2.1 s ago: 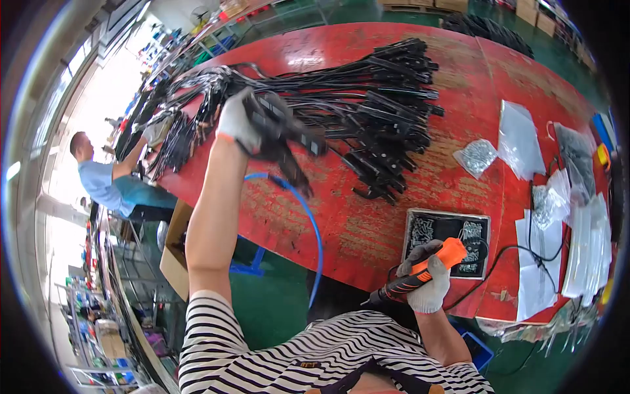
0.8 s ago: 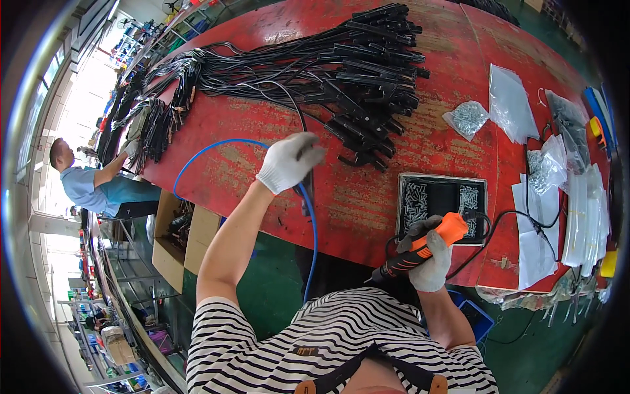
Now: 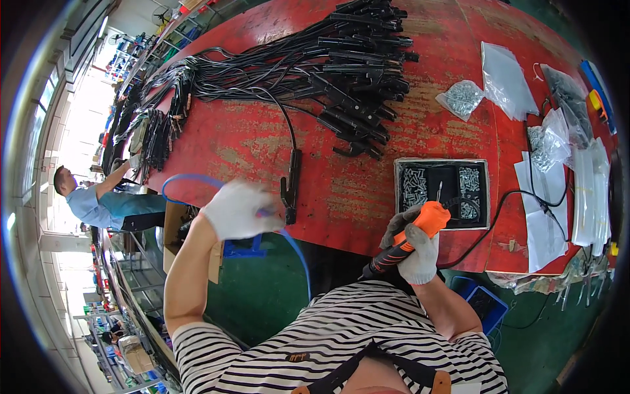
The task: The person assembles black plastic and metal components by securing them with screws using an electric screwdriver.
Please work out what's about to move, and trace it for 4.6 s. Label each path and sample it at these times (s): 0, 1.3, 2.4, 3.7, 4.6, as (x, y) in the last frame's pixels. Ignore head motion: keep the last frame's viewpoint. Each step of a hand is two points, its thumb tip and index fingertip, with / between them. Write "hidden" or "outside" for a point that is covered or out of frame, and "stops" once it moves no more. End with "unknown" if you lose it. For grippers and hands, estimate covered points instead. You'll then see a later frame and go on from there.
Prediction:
orange and black electric screwdriver: (408, 241) (417, 233) (408, 224) (343, 182) (497, 191)
black electrode holder with cable: (292, 185) (343, 105) hidden hidden hidden
blue air hose: (276, 227) (216, 233) stops
bundle of cables with assembled black holders: (345, 71) (348, 63) (357, 32) stops
left hand: (275, 226)/(279, 202) (367, 121)/(320, 93) (359, 153)/(350, 134) (259, 164)/(244, 150) (262, 157)/(253, 154)
right hand: (408, 231)/(410, 215) (400, 239)/(407, 219) (404, 217)/(405, 200) (347, 151)/(351, 158) (509, 162)/(501, 186)

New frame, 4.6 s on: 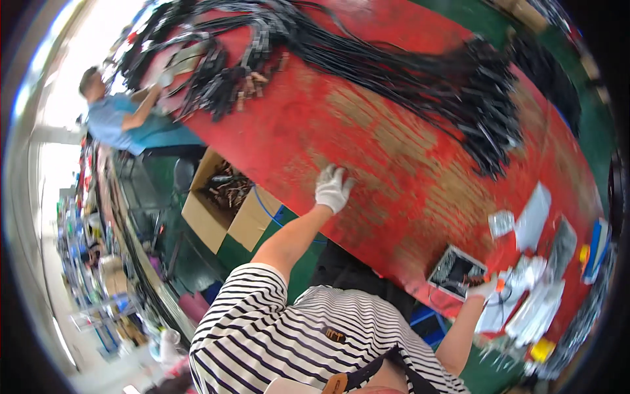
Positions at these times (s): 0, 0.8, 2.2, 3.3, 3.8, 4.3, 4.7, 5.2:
bundle of cables with copper clamps and black handles: (241, 79) (241, 79) (248, 67) (278, 92) (320, 128) (385, 184) (402, 204) (422, 202)
left hand: (351, 181)/(340, 170) (263, 126)/(246, 118) (243, 76)/(243, 79) (279, 97)/(276, 101) (319, 131)/(311, 134) (373, 183)/(358, 184) (387, 199)/(370, 197) (408, 191)/(390, 184)
right hand: (497, 271)/(486, 281) (489, 265)/(486, 275) (277, 55)/(283, 57) (305, 86)/(311, 81) (349, 124)/(354, 117) (403, 178)/(407, 171) (418, 192)/(420, 186) (438, 181)/(442, 171)

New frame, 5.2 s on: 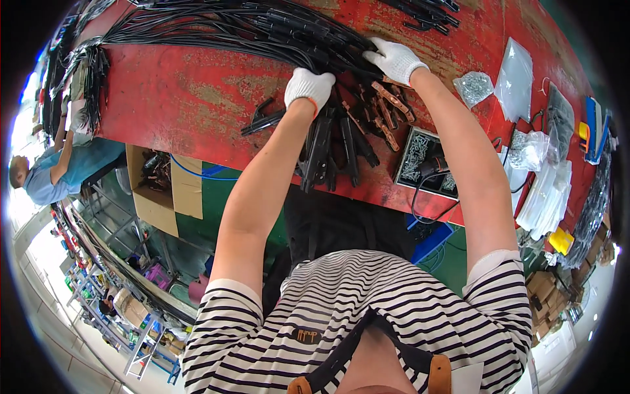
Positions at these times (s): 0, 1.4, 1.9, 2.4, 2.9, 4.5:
bundle of cables with copper clamps and black handles: (345, 84) (312, 150) (312, 150) (312, 150) (317, 126) (321, 124)
left hand: (327, 78)/(305, 79) (262, 152)/(242, 144) (270, 199)/(262, 196) (261, 212)/(255, 208) (252, 224)/(247, 221) (235, 111)/(262, 116)
right hand: (365, 53)/(370, 41) (358, 176)/(361, 162) (359, 174)/(361, 163) (387, 73)/(395, 57) (390, 61)/(402, 51) (298, 163)/(289, 159)

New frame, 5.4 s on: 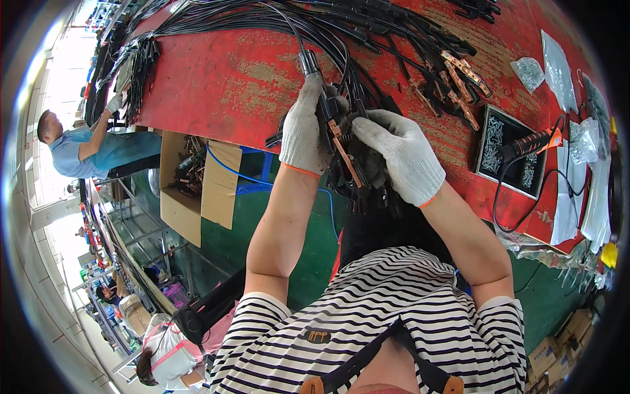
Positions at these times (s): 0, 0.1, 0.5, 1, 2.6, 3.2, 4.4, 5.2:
black electrode holder with copper jaw: (330, 123) (329, 123) (335, 120) (343, 125) (326, 121) (339, 122) (341, 110) (352, 115)
left hand: (310, 77)/(329, 91) (309, 77)/(327, 92) (318, 79)/(337, 93) (328, 93)/(345, 108) (303, 104)/(329, 102) (310, 92)/(345, 99) (336, 79)/(337, 94) (348, 141)/(358, 141)
right hand: (358, 121)/(351, 126) (360, 121)/(352, 127) (360, 120)/(354, 121) (363, 119)/(356, 119) (351, 111)/(345, 114) (346, 96)/(345, 108) (351, 115)/(346, 106) (344, 127)/(346, 106)

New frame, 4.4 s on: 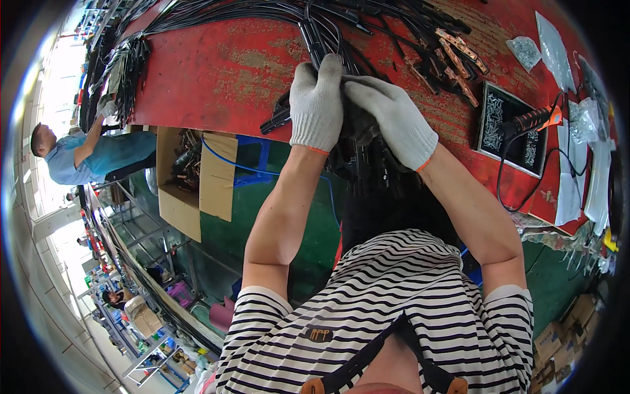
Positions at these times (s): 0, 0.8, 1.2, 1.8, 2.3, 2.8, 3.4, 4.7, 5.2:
orange and black electric screwdriver: (532, 120) (532, 120) (532, 120) (532, 120) (532, 120) (532, 120) (532, 120) (589, 200) (603, 168)
black electrode holder with copper jaw: (335, 89) (346, 94) (333, 92) (339, 92) (334, 98) (325, 96) (341, 103) (346, 97) (348, 92)
left hand: (327, 57)/(329, 74) (343, 119)/(354, 120) (344, 131)/(344, 125) (347, 127)/(354, 120) (346, 131)/(352, 130) (339, 135)/(348, 137) (342, 131)/(351, 131) (346, 125)/(355, 126) (344, 118)/(353, 117)
right hand: (345, 91)/(339, 84) (339, 104)/(340, 85) (327, 101)/(328, 81) (326, 98)/(328, 93) (350, 73)/(328, 85) (366, 95)/(355, 87) (536, 130)/(539, 130) (605, 191)/(599, 174) unknown

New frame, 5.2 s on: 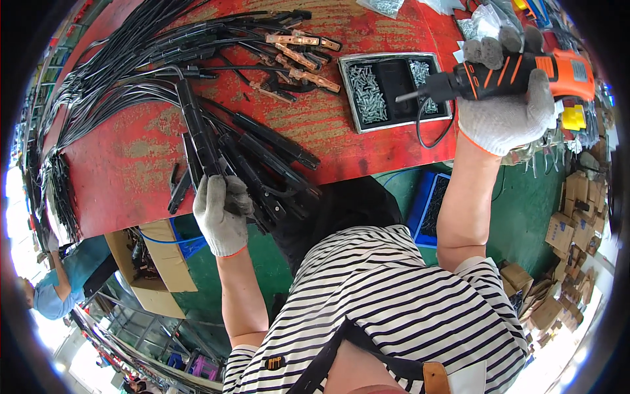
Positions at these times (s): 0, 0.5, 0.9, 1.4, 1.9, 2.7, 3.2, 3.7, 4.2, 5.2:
orange and black electric screwdriver: (507, 78) (438, 57) (461, 83) (462, 85) (441, 82) (434, 95) (427, 91) (436, 93) (373, 74) (170, 129)
black electrode holder with copper jaw: (207, 153) (208, 152) (205, 154) (210, 147) (220, 141) (218, 141) (212, 141) (217, 140) (220, 143) (226, 142)
small silver screw: hidden hidden hidden hidden hidden hidden hidden hidden (307, 103) (195, 156)
left hand: (212, 179)/(222, 170) (214, 177)/(226, 166) (212, 180)/(224, 171) (219, 172)/(230, 163) (233, 164)/(243, 160) (229, 168)/(237, 161) (234, 168)/(243, 164) (233, 167)/(240, 162) (243, 166)/(248, 163) (244, 169)/(251, 161)
right hand: (538, 77)/(524, 35) (477, 49)/(447, 33) (511, 70)/(475, 32) (527, 70)/(493, 35) (461, 71)/(454, 40) (446, 90)/(441, 65) (447, 83)/(440, 60) (456, 83)/(453, 56) (526, 51)/outside (249, 18)/(218, 11)

